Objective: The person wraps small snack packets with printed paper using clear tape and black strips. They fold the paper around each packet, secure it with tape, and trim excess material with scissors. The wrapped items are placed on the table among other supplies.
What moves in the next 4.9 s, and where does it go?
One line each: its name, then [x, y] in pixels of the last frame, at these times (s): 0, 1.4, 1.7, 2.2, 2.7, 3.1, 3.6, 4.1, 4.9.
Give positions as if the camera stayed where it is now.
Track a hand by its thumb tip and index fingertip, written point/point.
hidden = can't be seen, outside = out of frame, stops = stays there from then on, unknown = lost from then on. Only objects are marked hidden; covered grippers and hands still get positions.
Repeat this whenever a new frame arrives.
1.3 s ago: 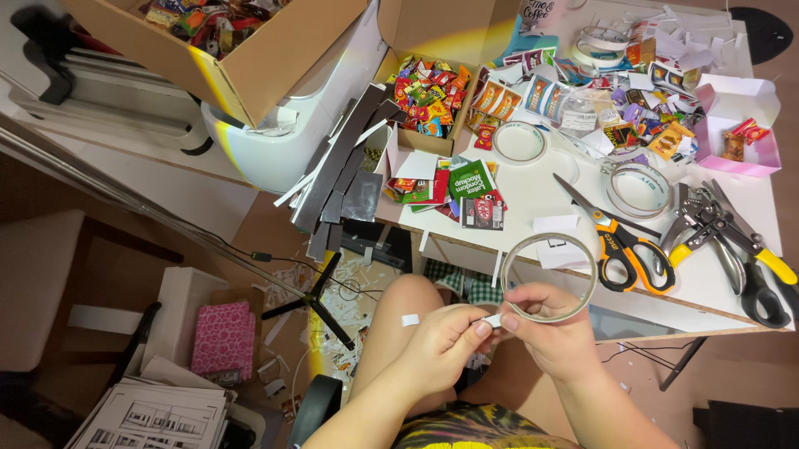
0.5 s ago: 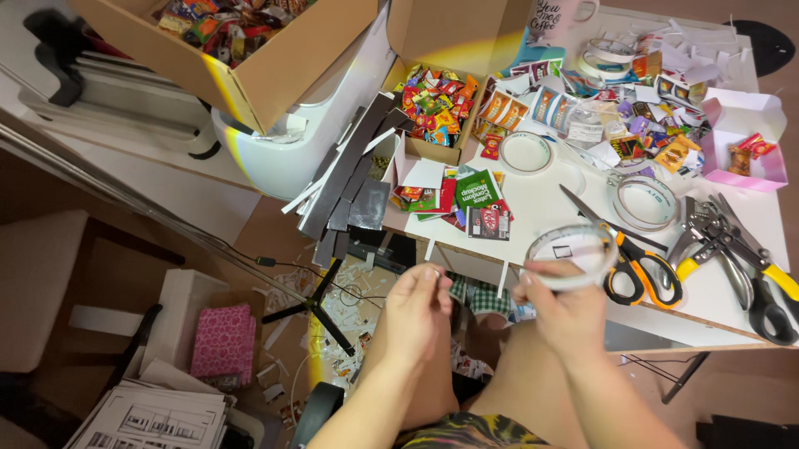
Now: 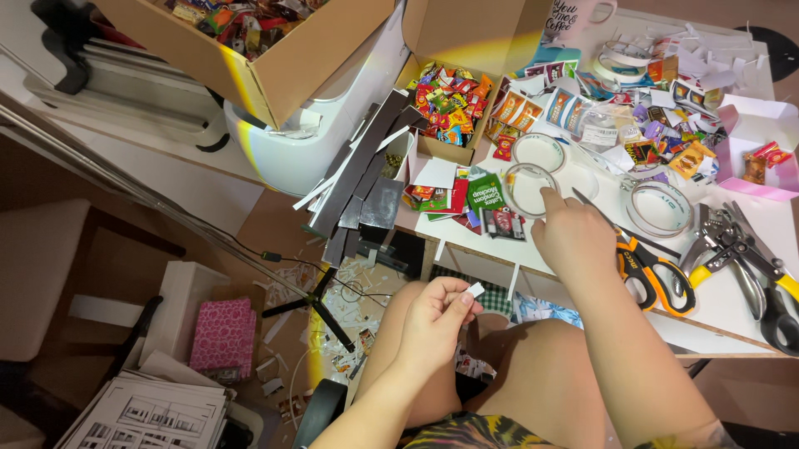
small black magnet piece: [474, 291] [494, 294] [495, 298] [497, 300] [497, 296] [500, 296] [597, 270] [583, 248] [582, 233]
printed paper wrapper, red with white back: [578, 254] [578, 254] [578, 254] [578, 254] [578, 254] [578, 254] [578, 254] [579, 251] [555, 250]
left hand: [469, 295]/[471, 291] [489, 298]/[491, 293] [492, 300]/[493, 294] [497, 302]/[494, 298] [493, 298]/[495, 292] [493, 299]/[494, 301] [513, 299]/[512, 297] [558, 281]/[554, 262] [533, 264]/[525, 260]
right hand: [546, 224]/[547, 194] [504, 300]/[500, 292] [505, 304]/[499, 296] [504, 304]/[498, 297] [504, 302]/[501, 296] [507, 303]/[502, 297] [610, 277]/[610, 273] [584, 252]/[582, 241] [591, 238]/[591, 233]

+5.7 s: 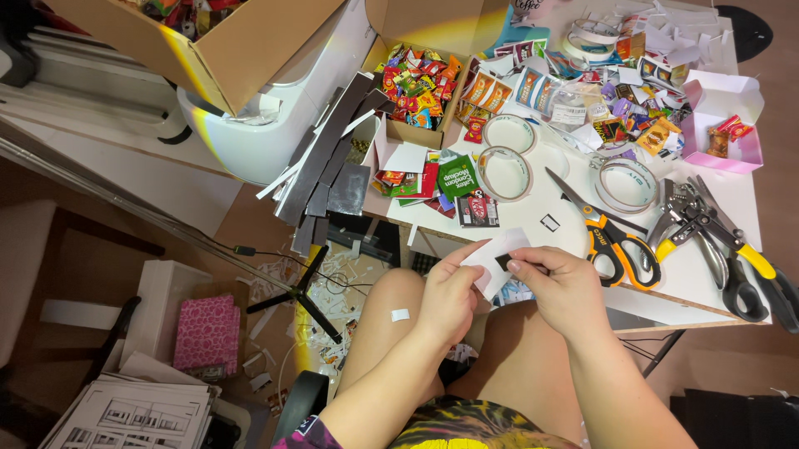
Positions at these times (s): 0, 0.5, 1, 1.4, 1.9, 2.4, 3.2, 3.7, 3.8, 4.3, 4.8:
small black magnet piece: [504, 262] [496, 262] [491, 280] [495, 291] [489, 282] [472, 266] [467, 263] [464, 262] [466, 266] stops
printed paper wrapper, red with white back: [497, 262] [492, 267] [493, 280] [491, 296] [491, 288] [474, 270] [466, 262] [454, 269] [456, 271] [455, 268] [469, 268]
left hand: [482, 268]/[491, 239] [479, 272]/[490, 246] [490, 295]/[480, 263] [492, 289]/[486, 288] [481, 284]/[491, 272] [464, 295]/[458, 304] [448, 284]/[449, 303] [460, 295]/[466, 301] [461, 296]/[467, 298] [458, 295]/[468, 296] [466, 295]/[476, 293]
right hand: [512, 264]/[513, 256] [498, 265]/[509, 261] [501, 292]/[515, 244] [492, 299]/[507, 248] [500, 279]/[521, 246] [503, 267]/[507, 234] [484, 293]/[487, 286] [476, 296]/[473, 292] [477, 297]/[471, 296] [474, 293]/[476, 277] [488, 284]/[518, 252]

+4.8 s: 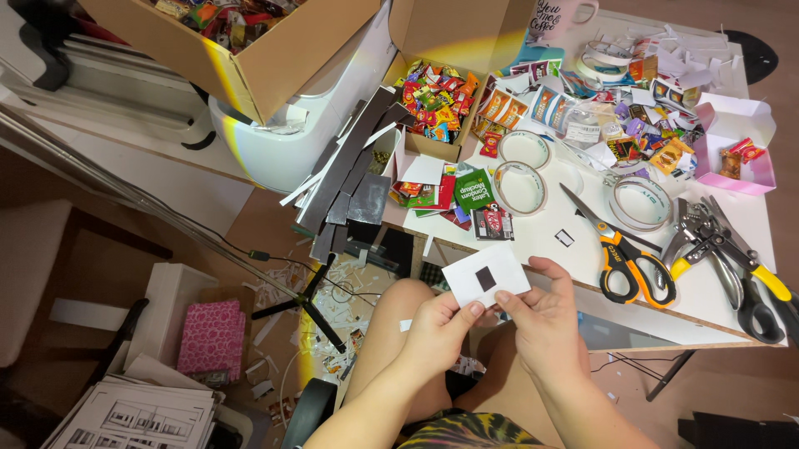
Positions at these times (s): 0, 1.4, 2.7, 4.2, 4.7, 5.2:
small black magnet piece: [484, 278] hidden [452, 292] [486, 296] [490, 296] [491, 287]
printed paper wrapper, red with white back: [486, 277] [476, 281] [456, 294] [492, 289] [492, 286] [492, 281]
left hand: [480, 304]/[490, 303] [478, 306]/[481, 304] [427, 278]/[420, 289] [468, 285]/[480, 298] [474, 296]/[471, 296] [473, 295]/[472, 292]
right hand: [502, 294]/[532, 264] [489, 309]/[487, 302] [494, 322]/[506, 295] [488, 311]/[489, 309] [496, 312]/[514, 289] [502, 309]/[514, 298]

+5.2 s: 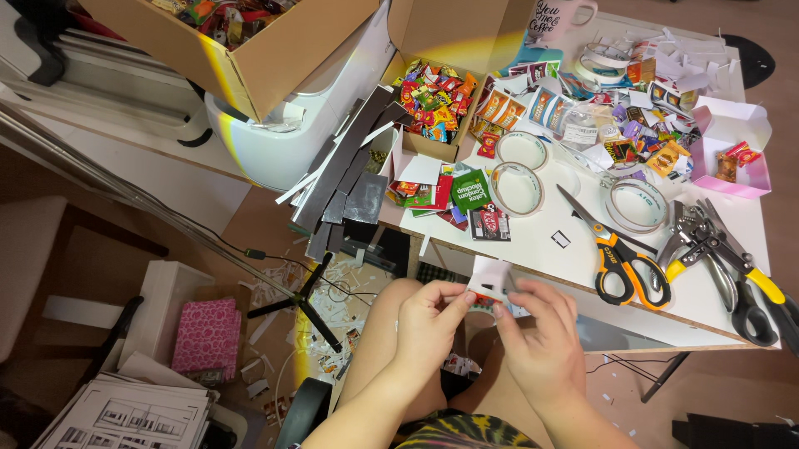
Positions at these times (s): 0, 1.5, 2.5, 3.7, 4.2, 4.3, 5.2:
small black magnet piece: [488, 287] hidden [466, 295] [501, 317] hidden hidden hidden
printed paper wrapper, red with white back: [489, 281] [481, 287] [474, 294] [503, 319] stops
left hand: [471, 295]/[470, 291] [482, 311]/[487, 305] [446, 283]/[440, 277] [488, 342]/[494, 299] [493, 343]/[498, 301] stops
right hand: [499, 309]/[511, 298] [496, 310]/[522, 279] [518, 304]/[508, 308] [528, 321]/[525, 304] [516, 323]/[519, 303] [516, 323]/[519, 302] [507, 318]/[534, 289]

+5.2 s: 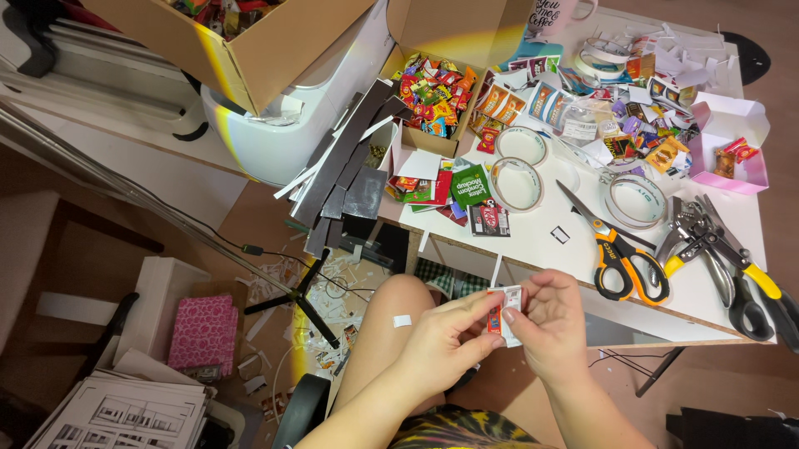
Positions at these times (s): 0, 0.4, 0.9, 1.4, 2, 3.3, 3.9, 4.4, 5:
printed paper wrapper, red with white back: [504, 316] [510, 328] [491, 291] [479, 289] [482, 308] [482, 312] [453, 282] [464, 289] [471, 292]
left hand: [497, 339]/[502, 297] [502, 348]/[510, 301] [487, 317]/[483, 275] [485, 310]/[469, 267] [488, 331]/[481, 288] [485, 331]/[479, 294] [443, 278]/[460, 266] [456, 294]/[468, 272] [469, 302]/[478, 281]
right hand: [509, 312]/[536, 283] [510, 297]/[532, 262] [493, 316]/[510, 273] [501, 308]/[493, 304] [486, 330]/[498, 292] [496, 298]/[505, 318] [475, 336]/[474, 304] [460, 330]/[469, 304] [463, 332]/[474, 319]

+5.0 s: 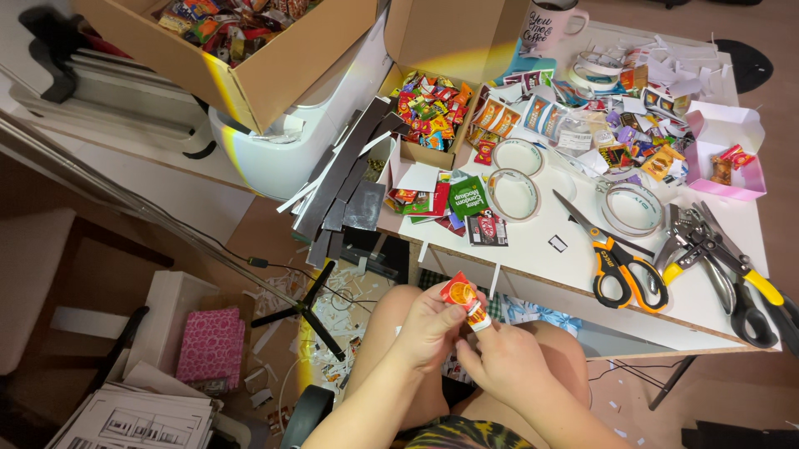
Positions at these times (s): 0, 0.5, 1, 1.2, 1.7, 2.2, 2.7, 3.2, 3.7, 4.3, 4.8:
printed paper wrapper, red with white back: [467, 302] [472, 312] [470, 321] [484, 319] [478, 327] [478, 323] [465, 322] [467, 324] [456, 317] [443, 339] [453, 325]
small black magnet piece with white tape backing: [557, 244] [557, 244] [557, 244] [557, 244] [557, 244] [557, 244] [557, 244] [557, 244] [557, 244] [521, 276] [486, 308]
left hand: [464, 311]/[473, 291] [458, 321]/[461, 279] [474, 334]/[468, 283] [454, 309]/[465, 290] [458, 306]/[458, 315] [478, 350]/[473, 301] [469, 329]/[467, 309] [454, 313]/[460, 310] [444, 297]/[455, 302] [452, 318]/[442, 313] [484, 321]/[482, 317]
right hand: [461, 342]/[472, 328] [480, 338]/[470, 321] [478, 343]/[471, 334] [494, 334]/[495, 325] [474, 344]/[480, 348] [485, 342]/[475, 322] [469, 342]/[462, 329] [470, 336]/[471, 326] [473, 335]/[471, 315] [534, 272]/[528, 268] [493, 323]/[492, 316]

